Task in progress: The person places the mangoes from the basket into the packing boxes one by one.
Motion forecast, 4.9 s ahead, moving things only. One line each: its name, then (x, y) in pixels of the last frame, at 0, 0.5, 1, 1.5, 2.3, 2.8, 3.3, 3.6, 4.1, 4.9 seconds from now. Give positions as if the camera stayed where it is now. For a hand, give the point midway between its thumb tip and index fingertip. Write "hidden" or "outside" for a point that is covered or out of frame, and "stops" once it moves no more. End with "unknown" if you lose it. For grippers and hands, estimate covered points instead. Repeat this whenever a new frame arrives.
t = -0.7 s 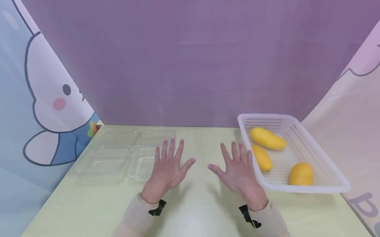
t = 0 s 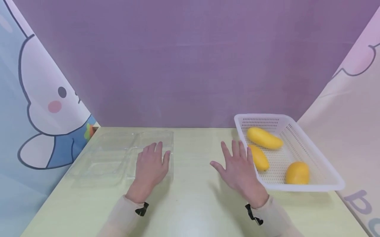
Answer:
clear plastic clamshell box: (152, 154) (152, 154) (152, 154) (152, 154) (156, 153) (161, 152) (167, 154) (170, 154) (175, 156) (179, 158)
left hand: (163, 148) (144, 152) (134, 157) (132, 161) (135, 163) (137, 160) (141, 162) (145, 163) (150, 164) (154, 166)
right hand: (216, 153) (225, 149) (230, 143) (238, 138) (248, 137) (253, 134) (254, 134) (254, 137) (252, 143) unknown

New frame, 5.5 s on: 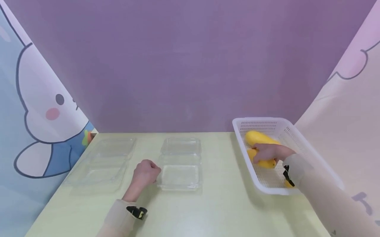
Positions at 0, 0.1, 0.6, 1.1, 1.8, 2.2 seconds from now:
oval yellow mango: (261, 159) (262, 158) (262, 152) (266, 146) (263, 141) (258, 140)
right hand: (252, 156) (252, 156) (253, 148) (257, 141) (254, 135) (250, 133)

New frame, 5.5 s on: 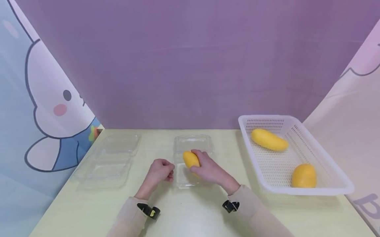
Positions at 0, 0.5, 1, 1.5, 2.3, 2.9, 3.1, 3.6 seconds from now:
oval yellow mango: (193, 164) (190, 167) (186, 169) (185, 169) (186, 170) stops
right hand: (189, 160) (185, 163) (182, 167) (180, 167) (186, 168) (200, 167) (206, 164) (228, 154)

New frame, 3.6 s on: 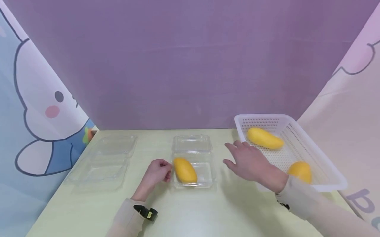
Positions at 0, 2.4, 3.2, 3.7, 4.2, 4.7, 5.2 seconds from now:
plump yellow-orange mango: (300, 173) hidden (288, 165) (281, 161) (275, 155) (266, 149) (254, 148)

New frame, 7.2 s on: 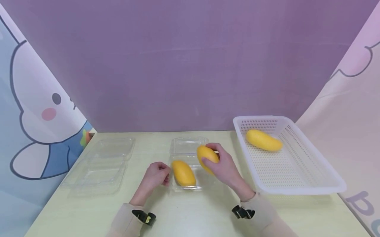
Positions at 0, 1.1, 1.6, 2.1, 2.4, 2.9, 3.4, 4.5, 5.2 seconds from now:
plump yellow-orange mango: (209, 160) (200, 169) (201, 171) stops
right hand: (203, 153) (192, 165) (192, 167) (197, 162) (200, 152) (206, 148) (210, 150) (210, 143) (210, 132)

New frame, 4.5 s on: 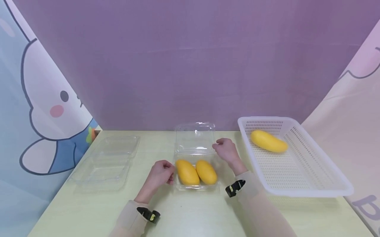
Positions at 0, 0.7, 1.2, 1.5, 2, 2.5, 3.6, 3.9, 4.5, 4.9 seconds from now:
clear plastic clamshell box: (196, 158) (195, 156) (195, 158) (196, 160) (196, 165) (196, 169) stops
right hand: (214, 143) (215, 132) (216, 129) (217, 130) (220, 142) (220, 156) (217, 167) (218, 167) (219, 182) (217, 188)

